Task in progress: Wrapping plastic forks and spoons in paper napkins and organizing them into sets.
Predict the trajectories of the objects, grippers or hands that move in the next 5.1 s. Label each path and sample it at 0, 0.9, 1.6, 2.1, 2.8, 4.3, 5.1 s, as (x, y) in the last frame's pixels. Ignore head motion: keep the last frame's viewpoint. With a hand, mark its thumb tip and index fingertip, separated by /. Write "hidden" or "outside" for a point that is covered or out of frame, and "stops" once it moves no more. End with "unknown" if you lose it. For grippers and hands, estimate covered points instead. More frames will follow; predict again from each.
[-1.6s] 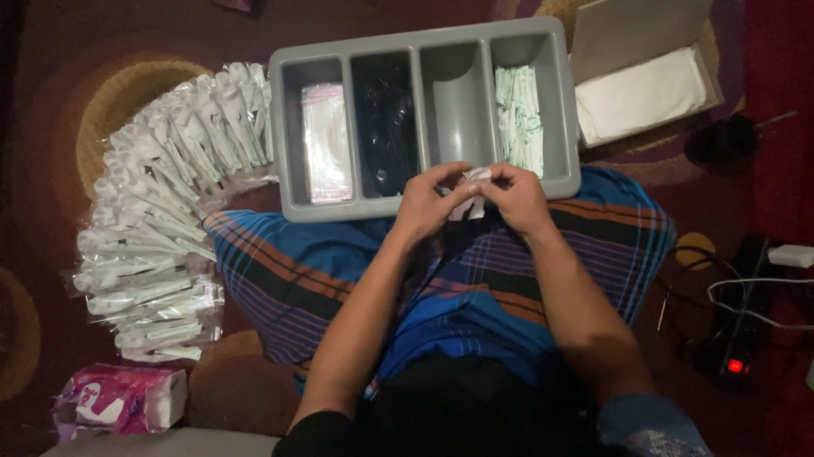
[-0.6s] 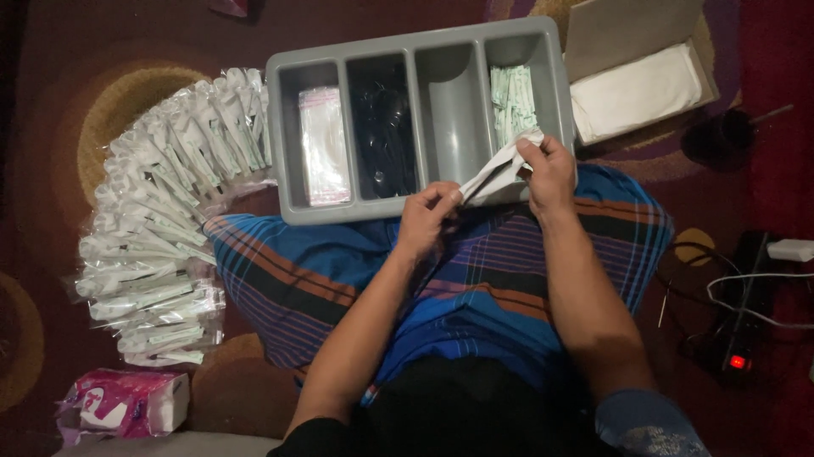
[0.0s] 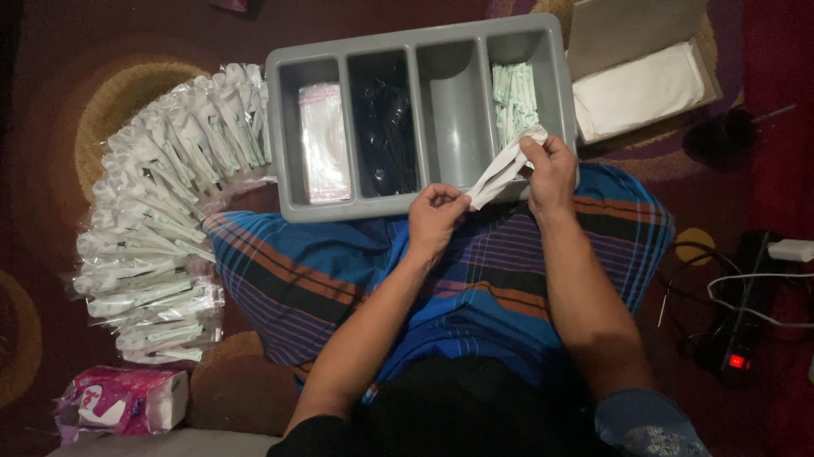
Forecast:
left hand: (470, 199)/(460, 195) (473, 194)/(466, 189) (462, 191)/(462, 188) (466, 198)/(470, 191) (466, 198)/(463, 189) (477, 215)/(476, 216) (476, 209)/(472, 210)

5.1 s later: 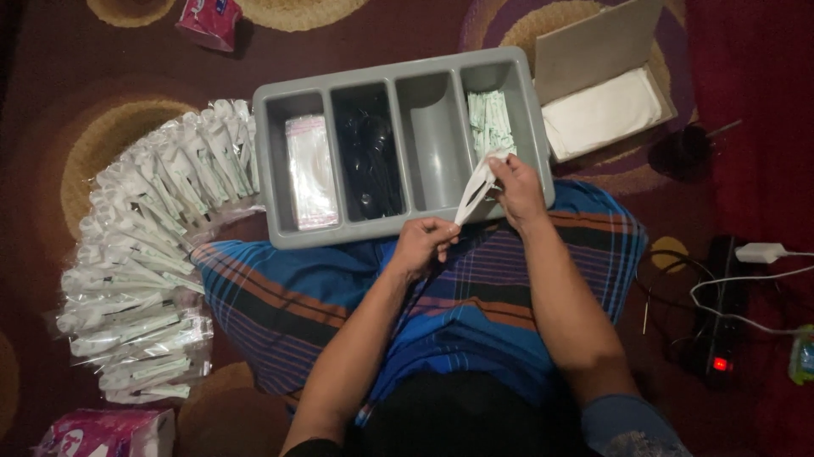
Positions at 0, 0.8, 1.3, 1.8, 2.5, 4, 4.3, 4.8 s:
black plastic cutlery wrapped in a white napkin: (478, 188) (412, 147) (417, 150) (418, 150) (445, 165) (451, 168) (450, 165) (435, 155)
toothpick in a green and white wrapper: hidden hidden hidden (511, 145) (448, 196) (449, 186) (448, 184) (436, 172)
left hand: (457, 228)/(455, 230) (413, 199)/(412, 201) (419, 202)/(418, 204) (420, 201)/(420, 204) (439, 211)/(439, 211) (446, 216)/(444, 214) (444, 214)/(441, 214) (437, 210)/(434, 205)
right hand: (490, 157)/(489, 159) (503, 165)/(505, 156) (497, 163)/(499, 154) (501, 147)/(508, 152) (449, 184)/(458, 185) (446, 185)/(458, 183) (445, 185)/(458, 178) (435, 197)/(442, 203)

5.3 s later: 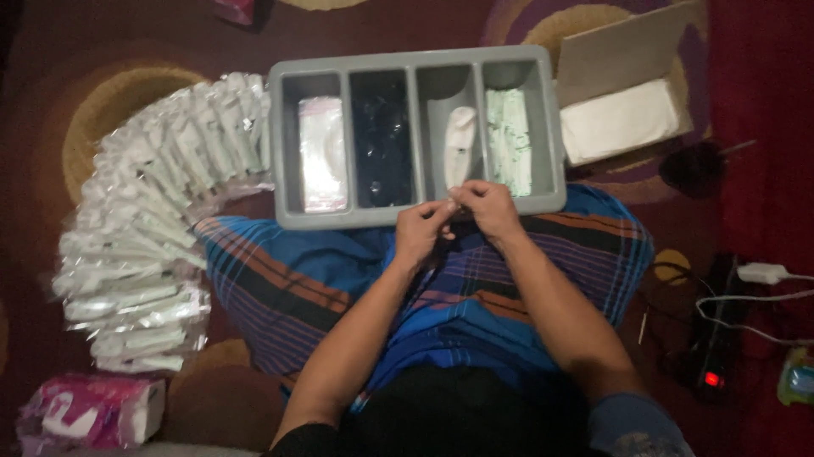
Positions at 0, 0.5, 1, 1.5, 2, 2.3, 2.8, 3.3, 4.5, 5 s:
black plastic cutlery wrapped in a white napkin: (458, 150) (468, 143) (459, 148) (454, 148) (461, 162) (452, 166) (483, 170) (478, 175) (465, 164) (454, 178)
toothpick in a green and white wrapper: (458, 165) (464, 161) (460, 165) (456, 164) hidden hidden hidden hidden (467, 182) (458, 193)
clear plastic sleeve bag: hidden (318, 154) (316, 153) (311, 152) (399, 191) (414, 189) (442, 196) (447, 189) (438, 208) (398, 160)
left hand: (450, 207)/(448, 202) (312, 190)/(307, 187) (307, 185)/(314, 189) (302, 181)/(311, 186) (393, 218)/(397, 201) (428, 218)/(426, 210) (431, 195)/(447, 185) (446, 194)/(454, 156) (443, 226)/(438, 219) (403, 160)/(398, 156)
right hand: (452, 190)/(458, 196) (455, 181)/(463, 189) (448, 183)/(456, 190) (445, 183)/(454, 191) (459, 215)/(466, 213) (450, 207)/(459, 213) (471, 211)/(473, 206) (468, 219)/(474, 217) (467, 197)/(479, 209) (456, 217)/(466, 218)

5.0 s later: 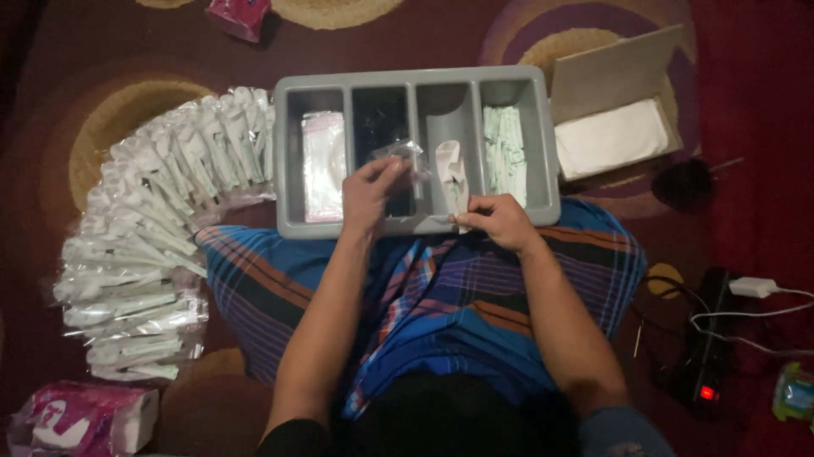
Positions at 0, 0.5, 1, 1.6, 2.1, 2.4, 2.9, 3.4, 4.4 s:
black plastic cutlery wrapped in a white napkin: (453, 183) (436, 201) (438, 196) (437, 199) (435, 198) (437, 194) (440, 189) (430, 183) (408, 169)
toothpick in a green and white wrapper: (457, 198) (443, 214) (446, 211) (444, 213) (442, 209) (440, 205) (437, 199) (433, 193) (417, 180)
clear plastic sleeve bag: (398, 164) (398, 152) (405, 171) (412, 179) (419, 181) (422, 179) (430, 173) (416, 160) (399, 156)
left hand: (404, 164)/(399, 161) (411, 163)/(406, 156) (419, 178)/(413, 167) (428, 200)/(419, 185) (431, 176)/(424, 162) (438, 189)/(428, 176) (453, 206)/(445, 202) (448, 200)/(440, 209) (430, 186)/(424, 184)
right hand: (455, 221)/(464, 223) (449, 235)/(456, 233) (451, 234)/(456, 230) (449, 232)/(455, 227) (447, 232)/(452, 228) (448, 228)/(453, 227) (452, 222)/(459, 225) (448, 224)/(454, 221) (445, 219)/(447, 215)

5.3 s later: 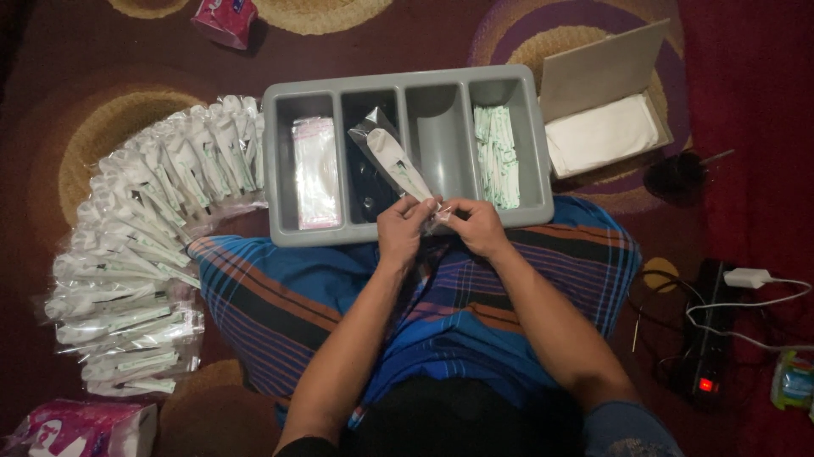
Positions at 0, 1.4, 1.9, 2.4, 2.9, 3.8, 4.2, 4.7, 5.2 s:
black plastic cutlery wrapped in a white napkin: (399, 165) (403, 162) (393, 159) (461, 190) (475, 209) (481, 211) stops
toothpick in a green and white wrapper: (408, 176) (412, 173) (402, 170) (462, 205) (473, 222) (478, 224) stops
clear plastic sleeve bag: (394, 160) (402, 162) (396, 161) (462, 196) (475, 213) (481, 214) stops
left hand: (434, 201)/(428, 196) (442, 207)/(434, 200) (432, 206)/(428, 202) (463, 243)/(461, 234) (467, 258)/(462, 253) (469, 258)/(466, 255) (468, 257)/(465, 252) (469, 254)/(466, 252) (465, 251)/(464, 245)
right hand: (438, 218)/(441, 216) (438, 214)/(449, 197) (442, 223)/(442, 201) (476, 180)/(468, 180) (489, 172)/(490, 179) (508, 166)/(507, 170) (513, 163)/(507, 167) stops

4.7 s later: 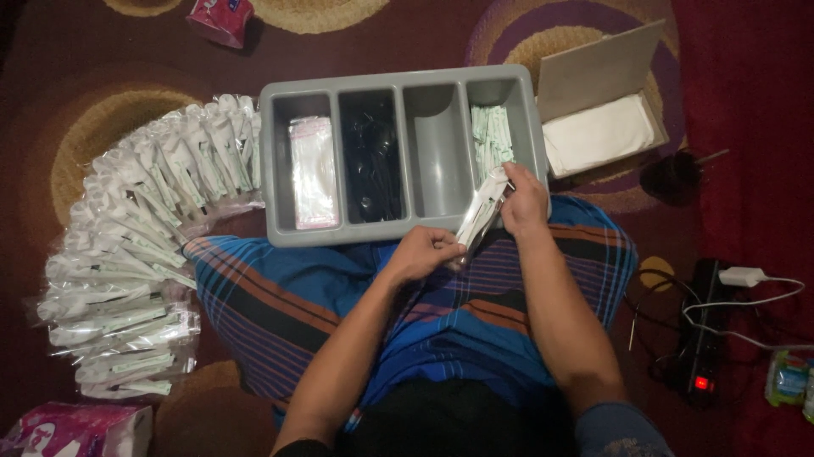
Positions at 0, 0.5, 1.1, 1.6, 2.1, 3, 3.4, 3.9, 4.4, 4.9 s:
black plastic cutlery wrapped in a white napkin: (482, 208) (480, 206) (479, 205) (482, 206) (469, 199) (124, 184) (115, 180) hidden hidden hidden
toothpick in a green and white wrapper: (478, 221) (477, 218) (475, 217) (477, 219) (463, 213) hidden hidden hidden hidden hidden
clear plastic sleeve bag: (481, 211) (479, 208) (477, 207) (481, 209) (468, 203) (127, 186) (117, 183) hidden hidden hidden
left hand: (467, 253)/(464, 251) (462, 250)/(461, 244) (458, 249)/(458, 243) (457, 248)/(458, 241) (449, 241)/(449, 233) (171, 198)/(169, 196) (161, 205)/(147, 212) (262, 191)/(257, 184) (375, 224)/(365, 214) (358, 218)/(347, 209)
right hand: (510, 159)/(509, 165) (509, 161)/(507, 163) (516, 159)/(506, 159) (514, 161)/(501, 164) (533, 157)/(527, 160) (483, 169)/(481, 166) (478, 171)/(476, 167) (482, 166)/(483, 161) (582, 158)/(585, 152) (532, 184)/(535, 174)

